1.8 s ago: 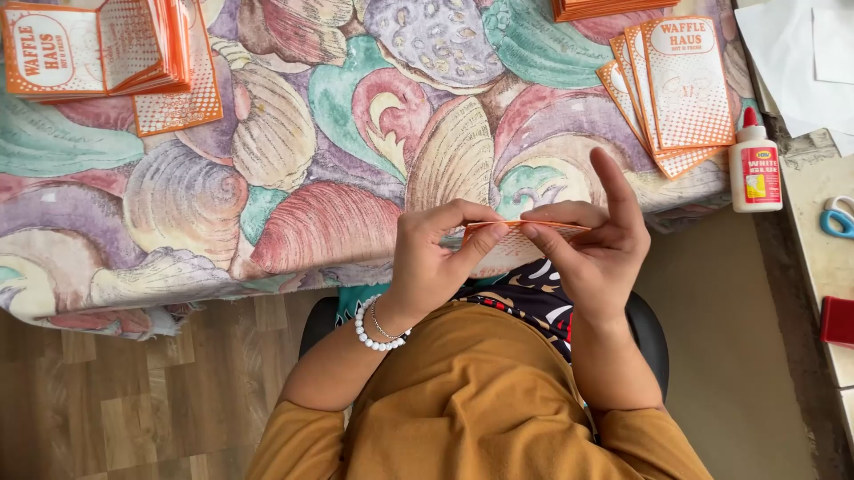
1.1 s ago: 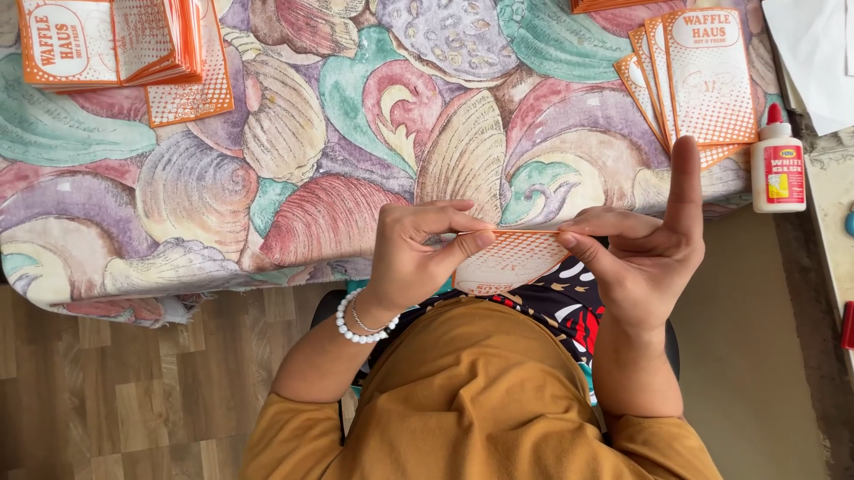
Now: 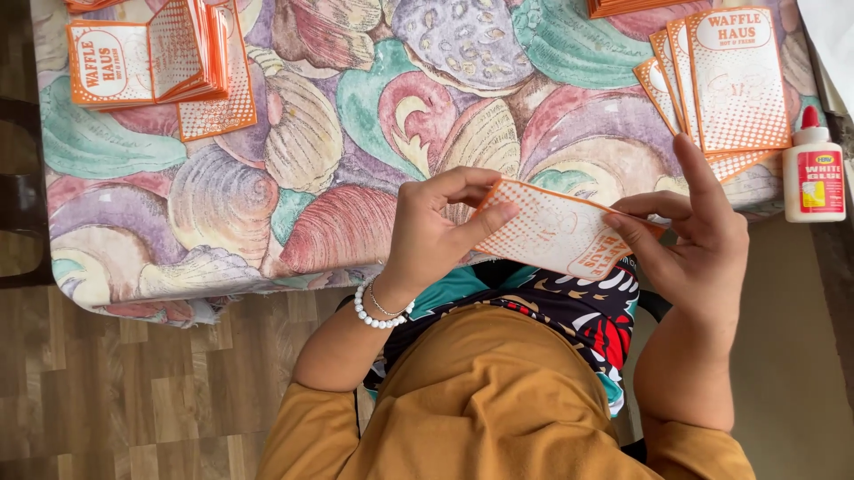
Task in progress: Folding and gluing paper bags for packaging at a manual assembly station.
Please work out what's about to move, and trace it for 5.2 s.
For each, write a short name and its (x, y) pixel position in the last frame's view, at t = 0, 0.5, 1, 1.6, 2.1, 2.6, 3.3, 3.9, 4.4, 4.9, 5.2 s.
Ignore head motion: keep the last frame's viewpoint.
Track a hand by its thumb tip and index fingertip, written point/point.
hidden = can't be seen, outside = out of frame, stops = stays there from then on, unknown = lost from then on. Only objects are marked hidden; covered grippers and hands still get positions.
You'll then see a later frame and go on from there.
orange and white paper bag: (560, 231) (574, 236) (584, 217) (579, 214) (577, 213) (573, 209) (556, 197) (545, 184) (547, 188) (549, 180) (551, 188)
left hand: (512, 210)/(503, 182) (435, 161)/(457, 202) (503, 182)/(499, 175) (495, 181)/(493, 176) (494, 180)/(491, 176) (493, 177)/(490, 174) (520, 215)/(519, 175) (522, 233)/(515, 176) stops
right hand: (612, 216)/(687, 141) (631, 216)/(716, 128) (658, 219)/(744, 141) (672, 186)/(758, 147) (671, 186)/(758, 150) (665, 183)/(741, 155) (617, 148)/(662, 102) (558, 194)/(571, 137) (617, 185)/(626, 129) (642, 172)/(654, 127) (625, 168)/(613, 156)

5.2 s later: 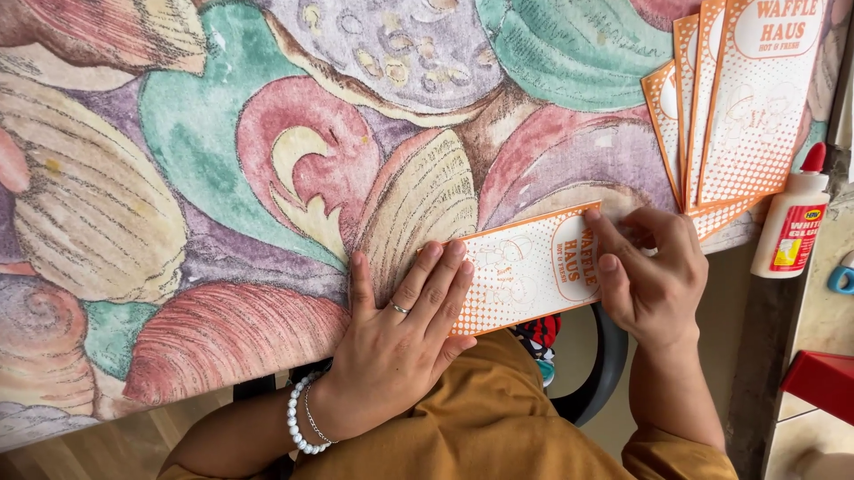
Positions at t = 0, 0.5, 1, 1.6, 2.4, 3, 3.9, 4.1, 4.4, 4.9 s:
orange and white paper bag: (518, 272) (520, 271) (522, 276) (525, 300) (560, 337) (557, 340) (562, 342) (566, 342) (562, 302) (788, 85)
left hand: (479, 341)/(472, 264) (479, 338)/(472, 264) (479, 332)/(476, 269) (481, 329)/(504, 281) (560, 318)/(564, 305) (555, 321)/(557, 310) (561, 320)/(565, 323) (559, 320)/(554, 317) (522, 298)/(532, 287) (610, 160)/(611, 164)
right hand: (613, 255)/(594, 216) (610, 247)/(594, 209) (634, 251)/(619, 202) (575, 248)/(591, 248) (599, 297)/(657, 242) (597, 294)/(657, 240) (604, 292)/(693, 228) (673, 294)/(765, 246) (555, 312)/(613, 233) (814, 101)/outside

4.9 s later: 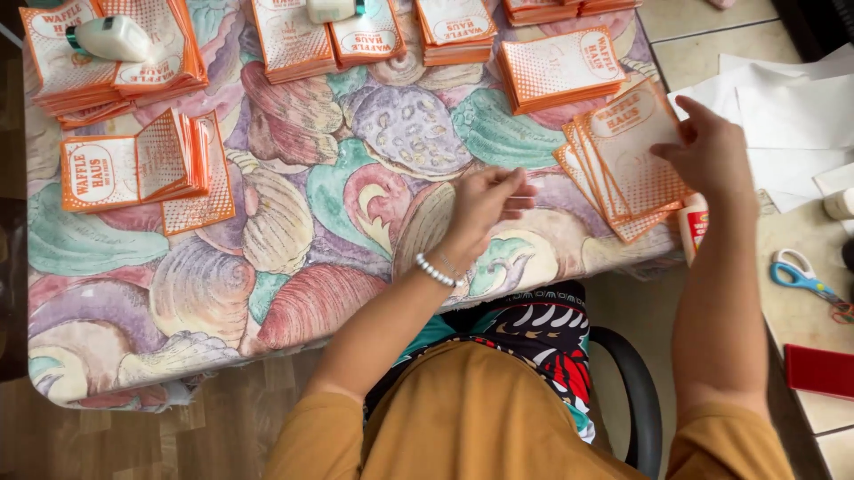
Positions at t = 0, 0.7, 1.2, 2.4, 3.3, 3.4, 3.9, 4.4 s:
orange and white paper bag: (640, 147) (624, 149) (656, 128) hidden hidden hidden hidden hidden
small bunch of paper bags: (611, 187) (617, 169) (646, 129) (581, 42) hidden hidden hidden hidden
thick stack of paper bags: (562, 69) (562, 69) (562, 69) (562, 69) (572, 56) (569, 56) (563, 46) (448, 86)
left hand: (522, 177)/(526, 182) (596, 150)/(605, 157) (615, 148)/(571, 104) (603, 60)/outside (556, 128)/(569, 22) (550, 126)/(566, 20) (560, 90)/outside (416, 111)/(407, 81)
right hand: (656, 150)/(679, 99) (643, 149)/(691, 111) (642, 146)/(705, 82) (619, 61)/(639, 23) (580, 53)/(628, 51) (580, 56)/(607, 64) (585, 58)/(598, 54) (482, 105)/(489, 75)

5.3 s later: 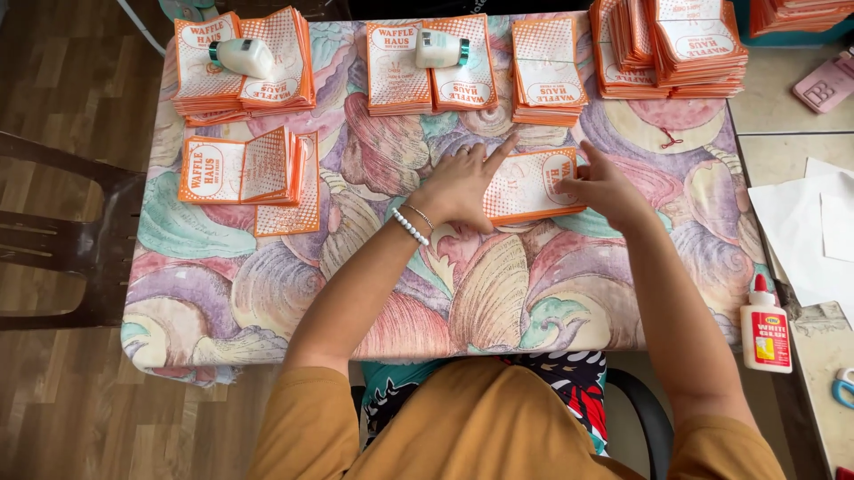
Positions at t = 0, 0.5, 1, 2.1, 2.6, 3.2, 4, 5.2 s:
thick stack of paper bags: (526, 187) (518, 188) (515, 185) (514, 188) (526, 196) (526, 195) (532, 198) (533, 146)
left hand: (490, 232)/(514, 135) (485, 230)/(510, 135) (501, 239)/(502, 131) (519, 220)/(491, 156) (521, 237)/(502, 154) (498, 243)/(503, 151) (485, 236)/(524, 154) (509, 117)/(516, 123)
right hand: (564, 191)/(588, 145) (550, 230)/(518, 137) (501, 180)/(507, 146) (517, 176)/(520, 133) (505, 194)/(504, 154) (507, 190)/(509, 151) (515, 190)/(504, 159) (568, 118)/(551, 116)

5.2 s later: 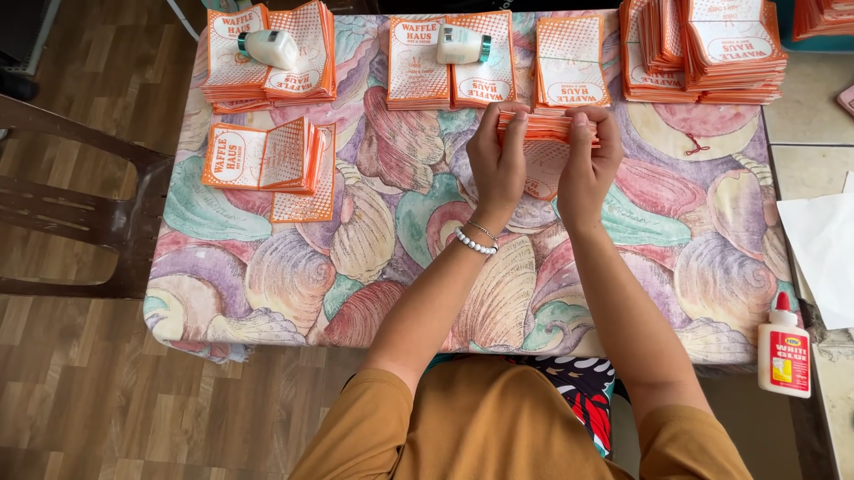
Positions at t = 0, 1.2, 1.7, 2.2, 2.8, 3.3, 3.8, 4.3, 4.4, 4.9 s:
left hand: (521, 113)/(529, 119) (525, 116)/(526, 122) (538, 127)/(528, 121) (536, 124)/(526, 124) (541, 127)/(527, 123) (542, 128)/(526, 124) (543, 128)/(530, 124) (535, 126)/(531, 125) (519, 120)/(528, 133) (520, 118)/(537, 115)
right hand: (582, 117)/(566, 114) (571, 144)/(583, 104) (567, 134)/(574, 104) (565, 137)/(574, 103) (561, 154)/(573, 104) (559, 131)/(575, 99) (559, 125)/(607, 82) (648, 121)/(637, 87) (639, 130)/(606, 92) (587, 173)/(576, 110)

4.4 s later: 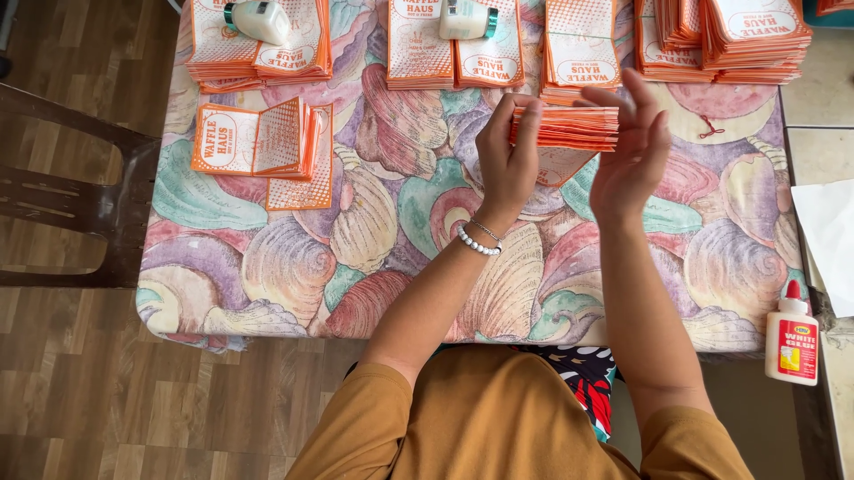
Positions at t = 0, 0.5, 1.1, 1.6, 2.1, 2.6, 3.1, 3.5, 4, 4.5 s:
thick stack of paper bags: (564, 136) (566, 145) (559, 190) (546, 210) (539, 207) (543, 204) (541, 204) (545, 212) (519, 150) (519, 145)
left hand: (532, 104)/(541, 119) (534, 103)/(551, 99) (540, 245)/(518, 94) (486, 243)/(530, 144) (486, 241)/(525, 143) (546, 215)/(544, 153) (522, 250)/(518, 165) (516, 255)/(526, 171) (478, 176)/(434, 86) (477, 122)/(483, 153)
right hand: (663, 116)/(627, 74) (605, 163)/(593, 93) (542, 156)/(528, 156) (542, 244)/(533, 137) (524, 205)/(537, 139) (521, 208)/(522, 161) (523, 195)/(522, 157) (527, 203)/(529, 167) (535, 154)/(545, 133) (517, 185)/(522, 149)

